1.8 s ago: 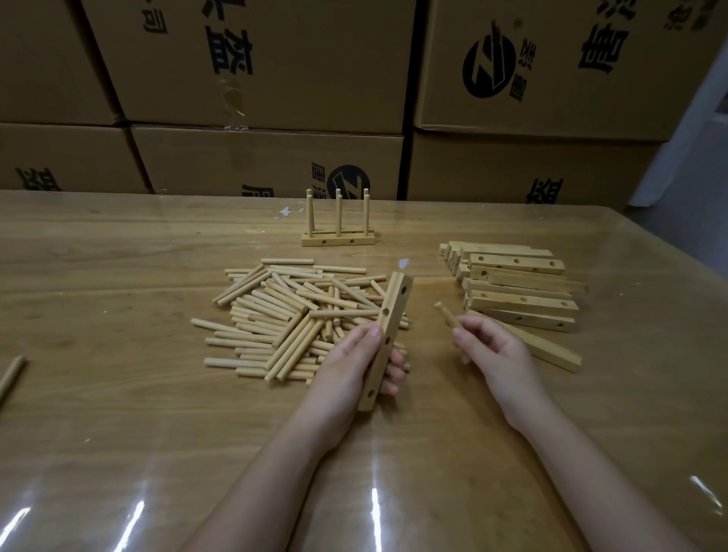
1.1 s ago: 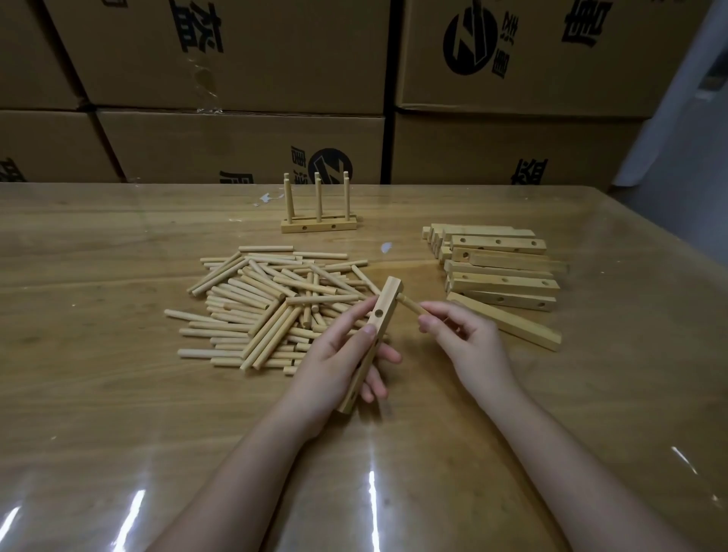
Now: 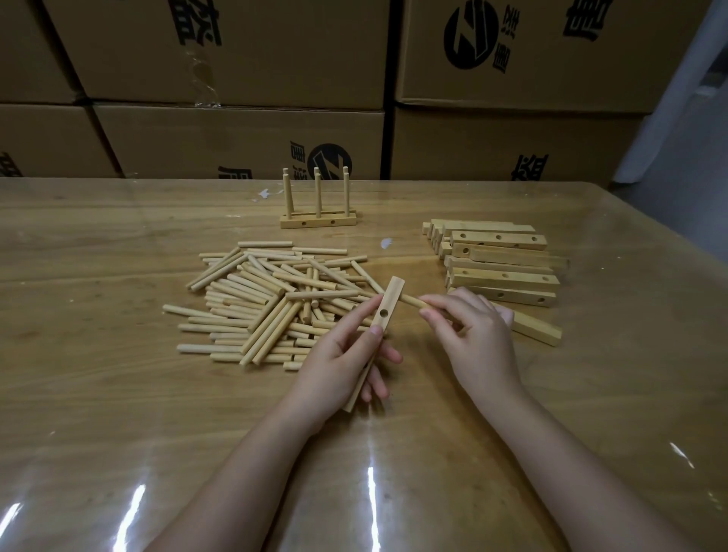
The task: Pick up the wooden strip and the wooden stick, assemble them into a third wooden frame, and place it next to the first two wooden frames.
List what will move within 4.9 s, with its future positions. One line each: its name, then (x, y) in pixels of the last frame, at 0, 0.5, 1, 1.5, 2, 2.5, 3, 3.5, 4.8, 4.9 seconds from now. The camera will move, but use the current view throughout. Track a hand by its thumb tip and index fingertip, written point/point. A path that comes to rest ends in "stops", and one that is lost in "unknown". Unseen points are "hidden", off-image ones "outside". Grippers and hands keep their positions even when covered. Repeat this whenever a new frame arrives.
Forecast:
wooden strip with holes: (374, 344) (374, 346) (369, 338) (358, 334) (358, 337) (359, 334) (329, 315) (340, 319) stops
round wooden stick: (431, 308) (430, 309) (426, 303) (415, 291) (416, 295) (416, 290) (371, 255) (388, 261) (369, 245) (371, 247)
round wooden stick: hidden hidden hidden hidden hidden hidden hidden (397, 288) (382, 310) (382, 312)
left hand: (381, 328)/(388, 293) (381, 329)/(388, 297) (374, 323)/(380, 292) (361, 315)/(364, 285) (363, 319)/(363, 285) (365, 315)/(368, 287) (328, 294)/(325, 270) (339, 297)/(336, 269) (329, 297)/(351, 301) (328, 297)/(350, 303)
right hand: (420, 310)/(416, 299) (418, 309)/(414, 301) (417, 310)/(415, 285) (443, 298)/(435, 290) (442, 300)/(436, 296) (443, 298)/(438, 284) (352, 289)/(342, 275) (401, 293)/(394, 284) (400, 314)/(381, 302) (400, 314)/(379, 300)

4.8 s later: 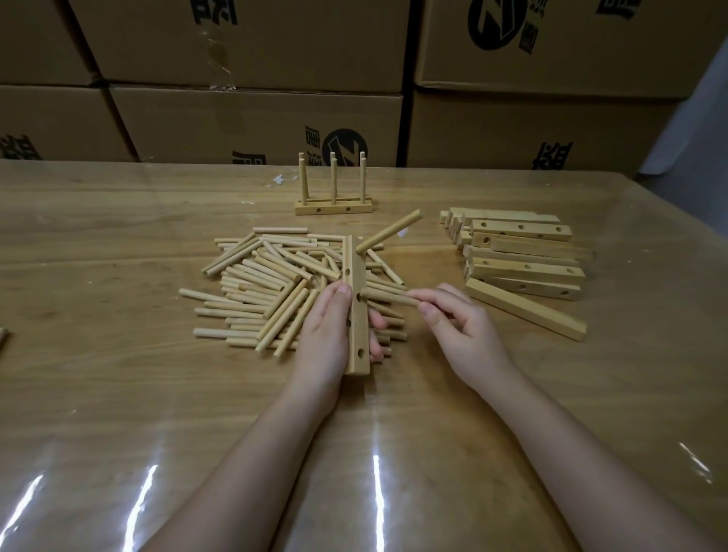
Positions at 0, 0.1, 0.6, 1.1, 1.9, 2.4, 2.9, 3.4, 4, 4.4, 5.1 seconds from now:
round wooden stick: (389, 231) (390, 233) (396, 240) (395, 242) (406, 248) (409, 252) (414, 254) (414, 251) (402, 251) (403, 252) (369, 228)
round wooden stick: (400, 298) (401, 301) (400, 303) (399, 302) (404, 304) (407, 306) (412, 309) (412, 308) (406, 300) (407, 301) (379, 274)
left hand: (346, 284)/(369, 289) (345, 284)/(368, 291) (346, 286)/(351, 258) (350, 287)/(348, 252) (360, 289)/(356, 254) (361, 289)/(359, 255) (365, 293)/(357, 254) (361, 290)/(361, 255) (356, 290)/(365, 262) (358, 291)/(363, 259) (330, 279)/(343, 258)
right hand: (419, 303)/(400, 291) (419, 304)/(398, 289) (412, 302)/(397, 289) (414, 300)/(398, 291) (414, 299)/(399, 293) (416, 304)/(401, 297) (418, 309)/(404, 304) (407, 308)/(403, 277) (430, 296)/(424, 300) (432, 297)/(427, 306) (376, 360)/(377, 345)

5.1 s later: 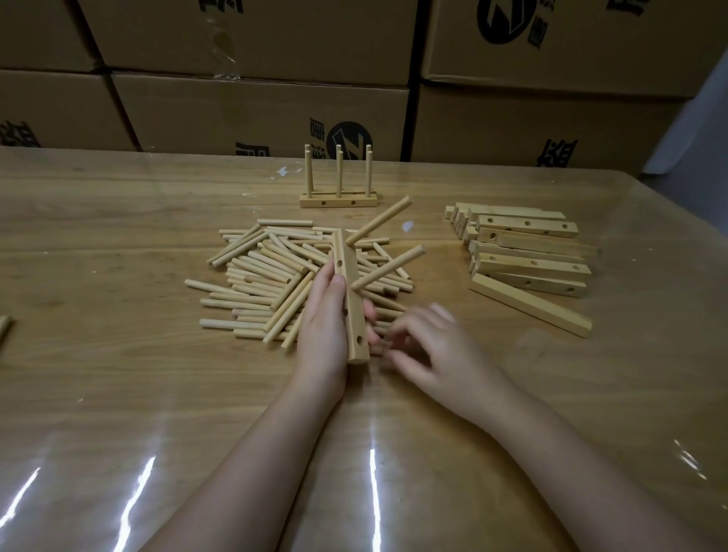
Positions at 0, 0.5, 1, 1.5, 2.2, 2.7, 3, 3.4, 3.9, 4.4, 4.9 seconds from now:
wooden strip with holes: (350, 296) (358, 297) (341, 293) (344, 295) (336, 295) (332, 294) (334, 295) (337, 295) (342, 295) (335, 291) (332, 293)
round wooden stick: (379, 221) (393, 224) (361, 219) (364, 219) (356, 219) (355, 222) (367, 228) (372, 230) (381, 233) (365, 227) (360, 228)
round wooden stick: (388, 267) (399, 273) (374, 261) (374, 260) (368, 262) (368, 267) (379, 275) (382, 278) (388, 283) (377, 271) (373, 273)
round wooden stick: hidden hidden (399, 298) (399, 312) (394, 331) (390, 333) (391, 335) (391, 337) (396, 341) (392, 323) (387, 324)
left hand: (339, 271)/(351, 250) (346, 273)/(349, 251) (326, 271)/(331, 250) (330, 271)/(334, 251) (319, 272)/(324, 252) (316, 274)/(317, 253) (323, 274)/(322, 250) (326, 276)/(325, 247) (331, 276)/(331, 247) (324, 273)/(319, 248) (320, 276)/(319, 251)
right hand: (384, 353)/(385, 338) (375, 356)/(381, 342) (435, 306)/(435, 304) (417, 311)/(395, 309) (395, 336)/(383, 327) (396, 331)/(381, 320) (395, 335)/(384, 325) (390, 337)/(381, 328) (390, 340)/(381, 343) (419, 320)/(408, 301) (414, 317)/(398, 310)

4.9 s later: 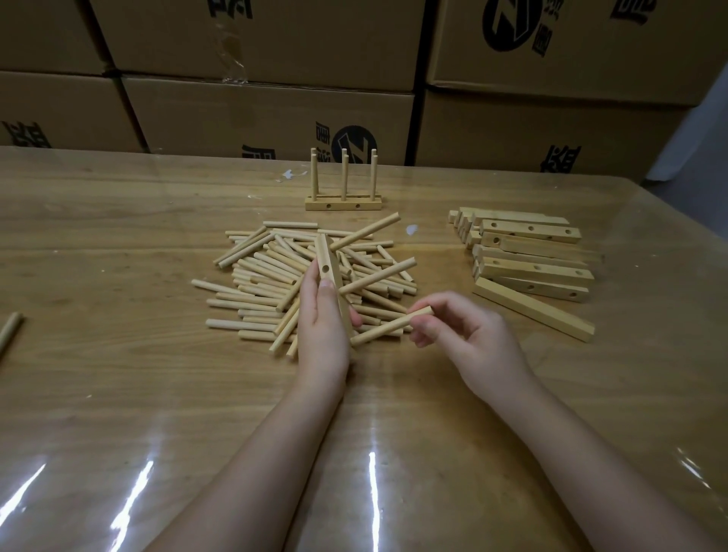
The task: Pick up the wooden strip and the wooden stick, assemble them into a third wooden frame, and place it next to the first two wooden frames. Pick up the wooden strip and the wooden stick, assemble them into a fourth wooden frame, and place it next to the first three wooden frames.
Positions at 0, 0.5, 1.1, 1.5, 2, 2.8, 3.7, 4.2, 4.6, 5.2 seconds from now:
wooden strip with holes: (337, 295) (336, 296) (336, 294) (337, 289) (342, 284) (345, 211) (343, 216) (345, 214) stops
round wooden stick: (365, 231) (364, 232) (366, 231) (341, 212) (313, 216) (309, 173) (314, 189) (316, 187) stops
round wooden stick: (378, 275) (377, 276) (378, 276) (368, 252) (358, 239) (346, 177) (345, 188) (347, 186) stops
round wooden stick: (391, 326) (391, 326) (391, 325) (398, 297) (405, 266) (381, 180) stops
left hand: (325, 278)/(324, 253) (324, 279)/(320, 252) (325, 277)/(322, 251) (324, 268)/(349, 268) (329, 272)/(345, 260) (382, 308)/(382, 283) (386, 311)/(388, 282) (381, 310)/(387, 281) (377, 308)/(388, 287) (388, 312)/(405, 310)
right hand: (418, 319)/(402, 312) (413, 319)/(404, 317) (412, 319)/(405, 320) (374, 342)/(380, 320) (385, 319)/(391, 310) (386, 210)/(386, 206) (380, 208)/(383, 206) (383, 206)/(387, 201) (404, 216)/(408, 202) (434, 316)/(419, 315)

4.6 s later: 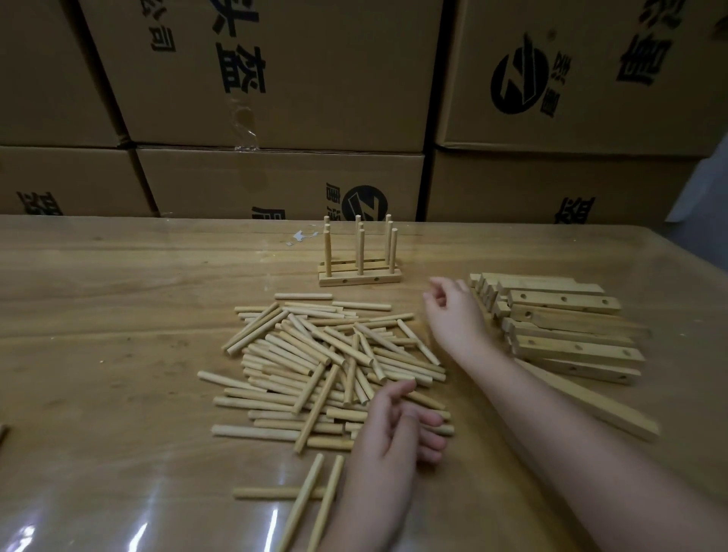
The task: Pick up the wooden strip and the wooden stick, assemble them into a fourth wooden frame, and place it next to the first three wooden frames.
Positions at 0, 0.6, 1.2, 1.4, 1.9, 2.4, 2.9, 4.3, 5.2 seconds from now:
wooden strip with holes: (591, 401) (591, 401) (590, 406) (587, 402) (546, 372) (442, 433) (422, 415) (452, 455) (387, 407)
left hand: (406, 408)/(419, 384) (421, 416)/(440, 413) (425, 421)/(445, 436) (428, 421)/(446, 436) (428, 421)/(449, 437) (418, 397)/(445, 393) (405, 393)/(409, 360) (471, 447)/(474, 418) (390, 379)/(400, 370)
right hand: (427, 289)/(429, 272) (472, 413)/(455, 414) (520, 393)/(517, 374) (523, 392)/(532, 372) (517, 378)/(523, 335) (446, 460)/(441, 443) (454, 442)/(435, 418) (471, 403)/(481, 354) (451, 417)/(454, 418)

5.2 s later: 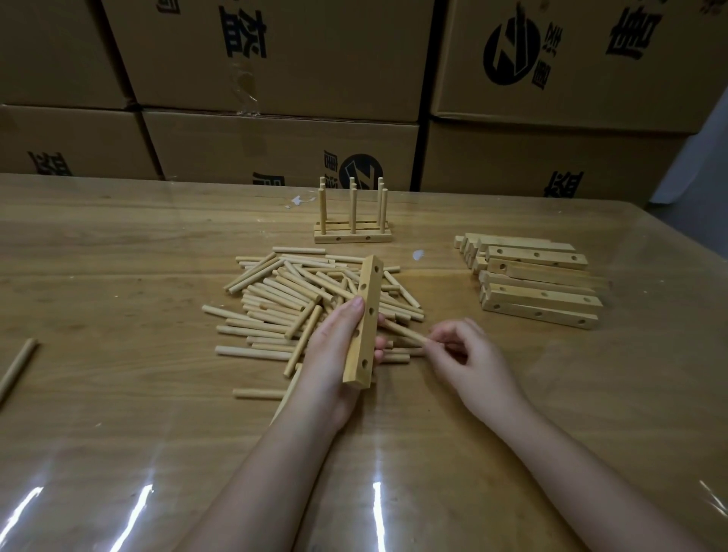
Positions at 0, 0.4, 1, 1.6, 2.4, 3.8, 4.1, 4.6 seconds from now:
wooden strip with holes: (364, 322) (377, 327) (378, 329) (378, 330) (398, 342) (396, 346) (396, 348) (397, 354)
round wooden stick: (416, 337) (437, 324) (462, 317) (473, 307) (460, 308) (460, 311) stops
left hand: (368, 301)/(379, 300) (380, 308)/(385, 304) (382, 310)/(390, 303) (382, 310)/(391, 304) (410, 329)/(410, 296) (409, 332)/(410, 297) stops
right hand: (422, 344)/(425, 344) (456, 318)/(454, 304) (452, 317)/(447, 308) (468, 308)/(464, 300) (456, 314)/(455, 299) (457, 319)/(452, 303) (461, 318)/(453, 301) (467, 319)/(455, 304)

